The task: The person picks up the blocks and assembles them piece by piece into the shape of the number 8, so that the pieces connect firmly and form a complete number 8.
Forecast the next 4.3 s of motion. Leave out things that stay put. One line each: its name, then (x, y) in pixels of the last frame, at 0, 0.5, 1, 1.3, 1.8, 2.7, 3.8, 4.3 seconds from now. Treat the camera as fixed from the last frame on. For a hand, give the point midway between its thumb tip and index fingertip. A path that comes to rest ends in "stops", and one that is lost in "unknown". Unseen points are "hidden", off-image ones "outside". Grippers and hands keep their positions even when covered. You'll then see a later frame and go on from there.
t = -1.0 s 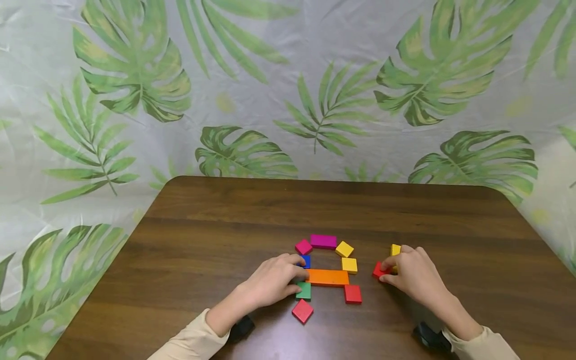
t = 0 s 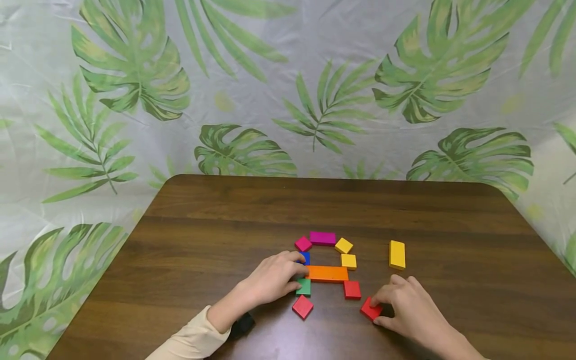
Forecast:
red square block: (372, 309) (359, 314) (356, 311) stops
yellow rectangular block: (397, 254) (397, 254) (397, 254) (397, 254) (397, 254) (396, 254) (403, 266) (404, 294)
right hand: (375, 315) (362, 318) (359, 315) (359, 314) (360, 313) (396, 251) (404, 269) (405, 298)

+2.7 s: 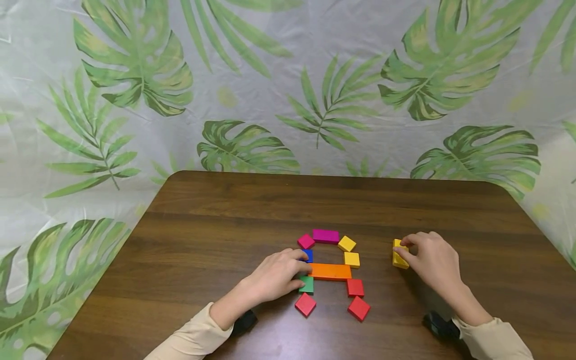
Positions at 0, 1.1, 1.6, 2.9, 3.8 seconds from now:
yellow rectangular block: (400, 253) (407, 265) (408, 293) (361, 349) hidden
right hand: (400, 250) (408, 268) (409, 297) (359, 350) unknown

